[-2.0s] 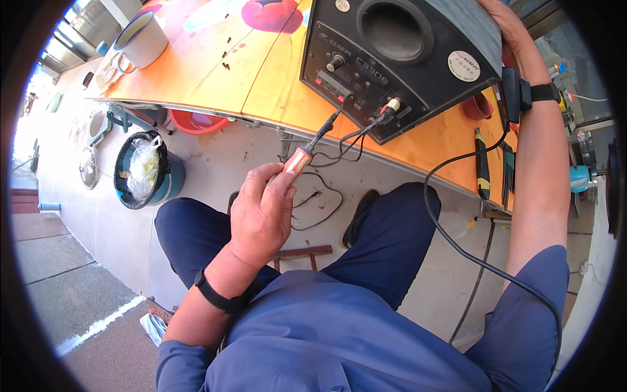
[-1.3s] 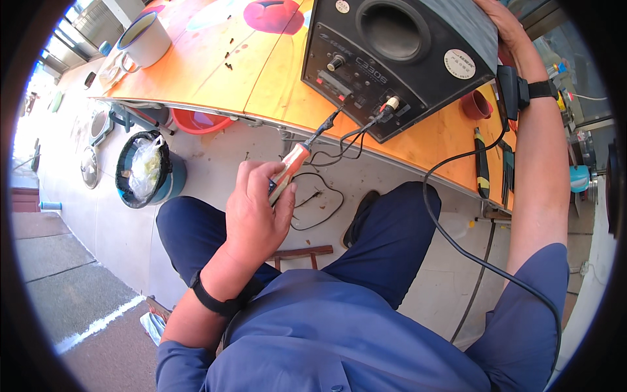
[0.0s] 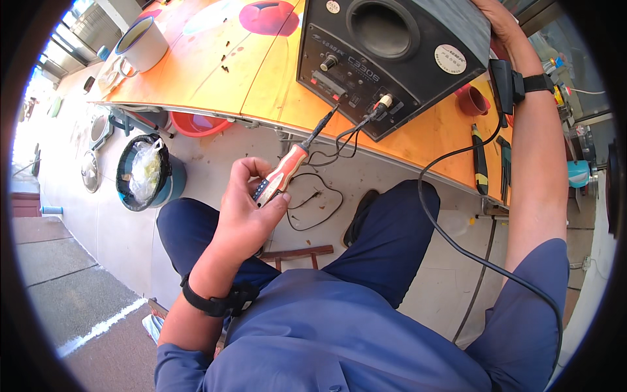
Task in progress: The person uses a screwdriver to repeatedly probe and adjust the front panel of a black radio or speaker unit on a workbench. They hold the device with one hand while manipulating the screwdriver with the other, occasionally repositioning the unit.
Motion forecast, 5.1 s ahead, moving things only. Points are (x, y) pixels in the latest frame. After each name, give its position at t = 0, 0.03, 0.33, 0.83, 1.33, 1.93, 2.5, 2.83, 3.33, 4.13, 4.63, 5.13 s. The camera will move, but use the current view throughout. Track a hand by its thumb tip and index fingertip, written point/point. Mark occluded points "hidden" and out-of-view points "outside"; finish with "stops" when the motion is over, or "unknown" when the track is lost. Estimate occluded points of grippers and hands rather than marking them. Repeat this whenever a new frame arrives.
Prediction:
left hand: (287, 190)/(273, 172) (286, 190)/(270, 170) (276, 177)/(275, 172) (272, 179)/(271, 170) (271, 177)/(271, 169) (268, 175)/(280, 174) (269, 174)/(283, 174) (286, 184)/(270, 166) (274, 173)/(275, 166) (279, 175)/(287, 175) (274, 172)/(286, 174) (274, 170)/(297, 172)

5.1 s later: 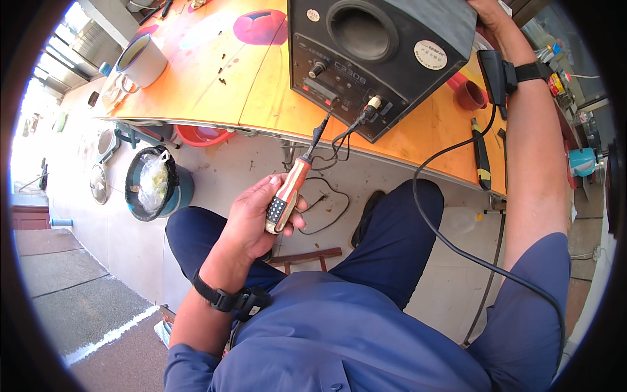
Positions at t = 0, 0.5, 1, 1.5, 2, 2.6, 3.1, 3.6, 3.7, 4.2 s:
screwdriver with flag-pattern handle: (299, 170) (309, 207) (392, 213) (383, 223) (389, 224) (393, 222) (388, 220) (386, 232) (396, 223) (397, 222)
black speaker unit: (373, 53) (361, 32) stops
left hand: (274, 176)/(297, 177) (297, 236)/(295, 210) (298, 147)/(292, 139) (300, 106)/(287, 103) (291, 100)/(278, 96) (286, 102)/(277, 102) (294, 104)/(284, 104) (293, 114)/(289, 107) (304, 117)/(303, 109) (320, 115)/(314, 111)
right hand: outside (475, 103)/(463, 103) (395, 219)/(378, 213) (384, 228)/(371, 233) (391, 227)/(377, 233) (395, 224)/(380, 233) (390, 223)/(377, 230) (389, 227)/(380, 229) (394, 228)/(384, 227) (396, 227)/(387, 227)

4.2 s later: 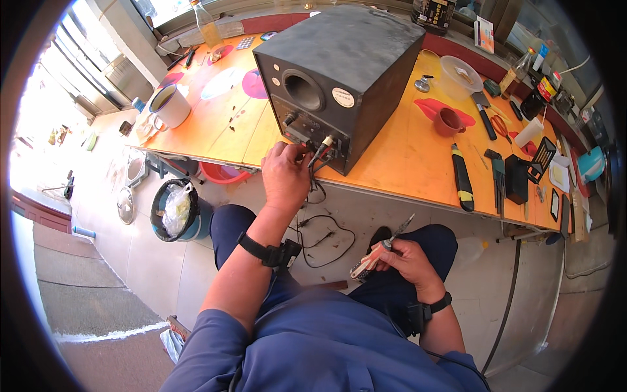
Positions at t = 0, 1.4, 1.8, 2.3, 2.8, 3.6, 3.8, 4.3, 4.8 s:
screwdriver with flag-pattern handle: (382, 249) (380, 251) (380, 251) (380, 252) (379, 252) (379, 253) (379, 252) (375, 253) (365, 250)
right hand: (381, 254)/(374, 254) (380, 256)/(373, 254) (380, 255)/(372, 256) (380, 256)/(372, 257) (378, 257)/(372, 257) (379, 257)/(371, 256) (378, 257)/(371, 256) (372, 257)/(367, 258) (363, 255)/(358, 254)

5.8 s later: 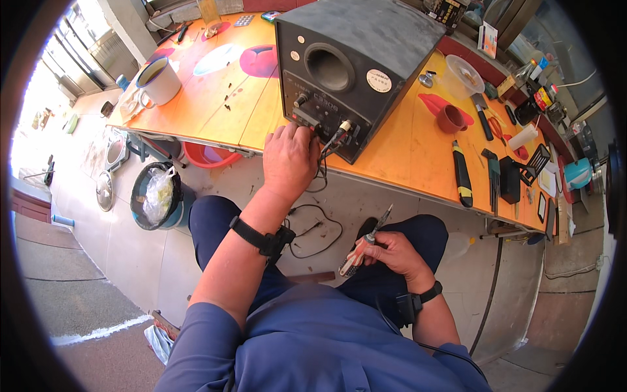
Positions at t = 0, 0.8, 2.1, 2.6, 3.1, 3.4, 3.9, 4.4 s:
screwdriver with flag-pattern handle: (365, 242) (366, 244) (366, 244) (362, 243) (292, 236) (263, 197) (258, 169) (259, 161)
left hand: (316, 141)/(308, 138) (316, 140)/(308, 137) (308, 139)/(303, 138) (218, 106)/(213, 108) (236, 186)/(234, 180) (259, 231)/(249, 205) (256, 198)/(245, 172) (257, 190)/(247, 164)
right hand: (364, 248)/(357, 246) (364, 249)/(358, 248) (364, 248)/(357, 248) (360, 249)/(355, 249) (291, 243)/(289, 244) (262, 199)/(256, 207) (314, 211)/(309, 183) (368, 72)/(378, 24)

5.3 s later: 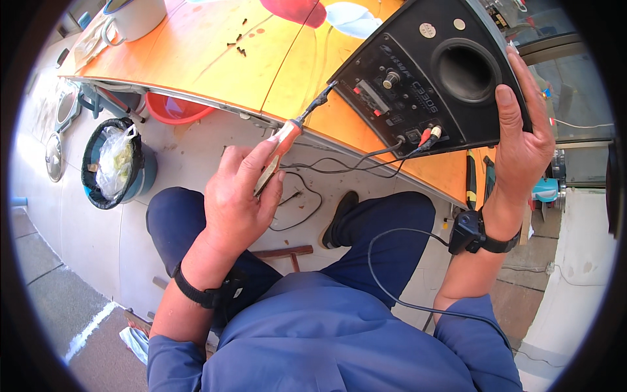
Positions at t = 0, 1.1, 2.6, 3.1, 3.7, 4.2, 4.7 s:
screwdriver with flag-pattern handle: (289, 134) (289, 133) (293, 134) (290, 133) (289, 133) (276, 139) (287, 138)
black speaker unit: (441, 80) (437, 82) (436, 89) (437, 90) (438, 90) (443, 89) (448, 92)
left hand: (276, 173)/(276, 137) (274, 171)/(277, 136) (281, 175)/(281, 137) (282, 165)/(276, 131) (270, 145)/(267, 137) (263, 179)/(260, 147) (276, 178)/(272, 147)
right hand: (497, 85)/(509, 56) (498, 87)/(509, 57) outside outside outside/(453, 0) outside/(455, 6) outside/(459, 9)

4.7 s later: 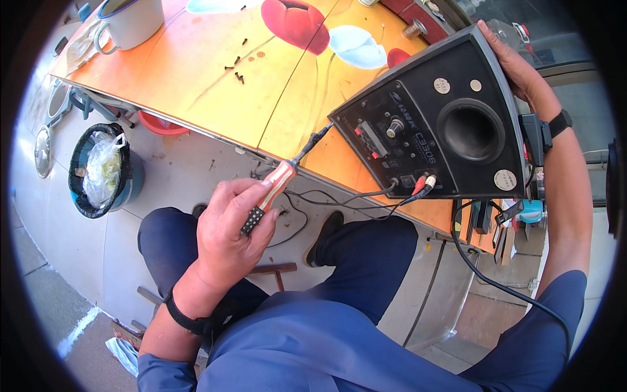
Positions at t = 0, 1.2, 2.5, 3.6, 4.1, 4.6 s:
screwdriver with flag-pattern handle: (282, 174) (286, 167) (287, 170) (288, 168) (283, 168) (285, 162)
left hand: (269, 212)/(268, 185) (259, 200)/(279, 174) (270, 180)/(280, 174) (278, 202)/(287, 164) (268, 188)/(265, 174) (265, 198)/(282, 161)

